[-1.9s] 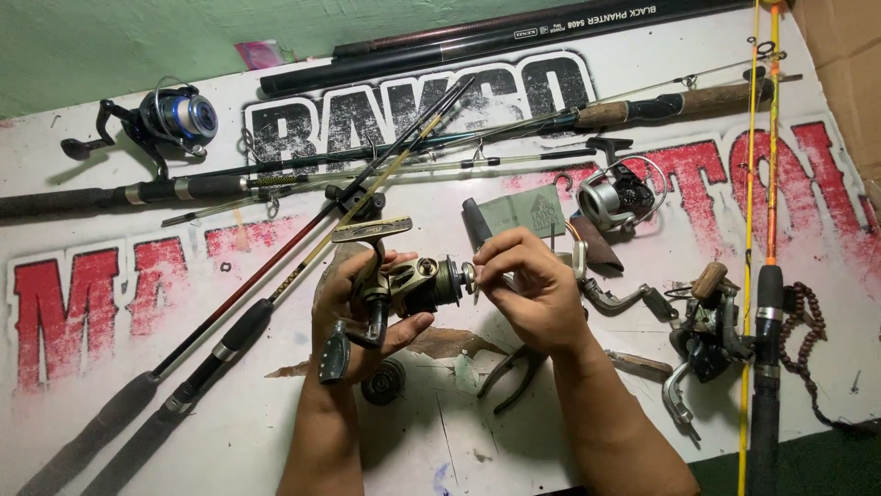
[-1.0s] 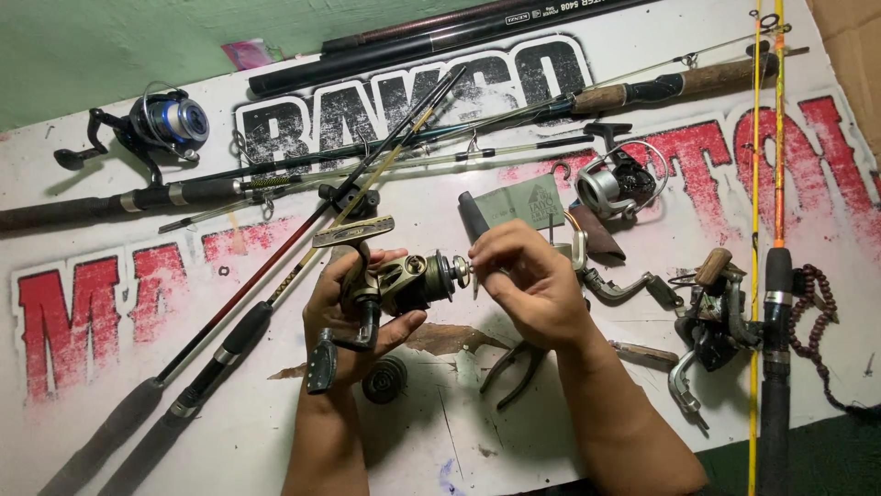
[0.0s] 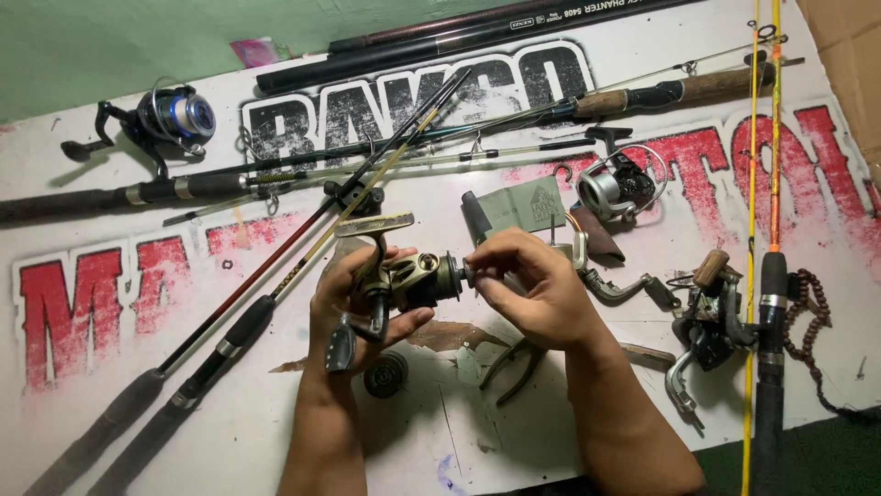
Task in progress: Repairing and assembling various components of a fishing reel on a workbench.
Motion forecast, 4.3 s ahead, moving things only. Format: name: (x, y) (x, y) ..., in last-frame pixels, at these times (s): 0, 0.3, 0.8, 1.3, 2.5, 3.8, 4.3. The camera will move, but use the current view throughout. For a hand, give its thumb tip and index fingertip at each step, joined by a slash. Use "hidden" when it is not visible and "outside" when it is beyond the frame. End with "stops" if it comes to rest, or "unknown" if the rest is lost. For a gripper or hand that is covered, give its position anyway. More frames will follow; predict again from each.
bronze spinning reel with dark spool: (402, 281) (376, 315) (392, 340) (395, 333) (366, 318) (372, 335) (362, 338)
small round drag knob cap: (469, 273) (443, 307) (457, 337) (462, 337) (472, 324) hidden hidden
left hand: (428, 310)/(390, 246) (402, 345)/(373, 275) (412, 378)/(395, 307) (412, 378)/(397, 300) (392, 352)/(363, 285) (392, 367)/(369, 289) (371, 371)/(375, 278)
right hand: (477, 281)/(469, 261) (465, 309)/(458, 290) (465, 341)/(461, 325) (470, 342)/(463, 330) (478, 331)/(471, 319) (430, 346)/(429, 339) (417, 352)/(408, 349)

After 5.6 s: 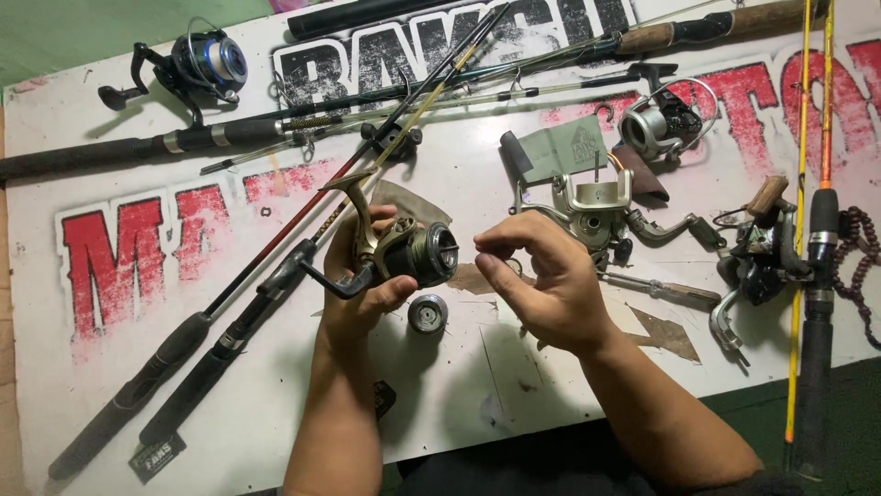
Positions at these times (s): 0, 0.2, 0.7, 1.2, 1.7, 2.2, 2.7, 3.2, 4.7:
bronze spinning reel with dark spool: (395, 254) (405, 261) (399, 258) (407, 254) (408, 259) (401, 265) (402, 259) (404, 268) (399, 230)
small round drag knob cap: (512, 267) (512, 267) (512, 267) (505, 273) (494, 254) (492, 257) (494, 260) (487, 281) (476, 277)
left hand: (416, 279)/(391, 208) (427, 295)/(399, 215) (428, 287)/(399, 215) (429, 282)/(399, 213) (430, 288)/(403, 217) (416, 300)/(400, 221) (422, 289)/(396, 214) (413, 308)/(399, 221) (439, 251)/(400, 208)
right hand: (477, 258)/(473, 238) (467, 263)/(466, 243) (502, 250)/(496, 235) (501, 291)/(493, 261) (502, 274)/(498, 240) (504, 270)/(499, 234) (491, 271)/(485, 250) (437, 315)/(442, 232) (486, 297)/(477, 263)

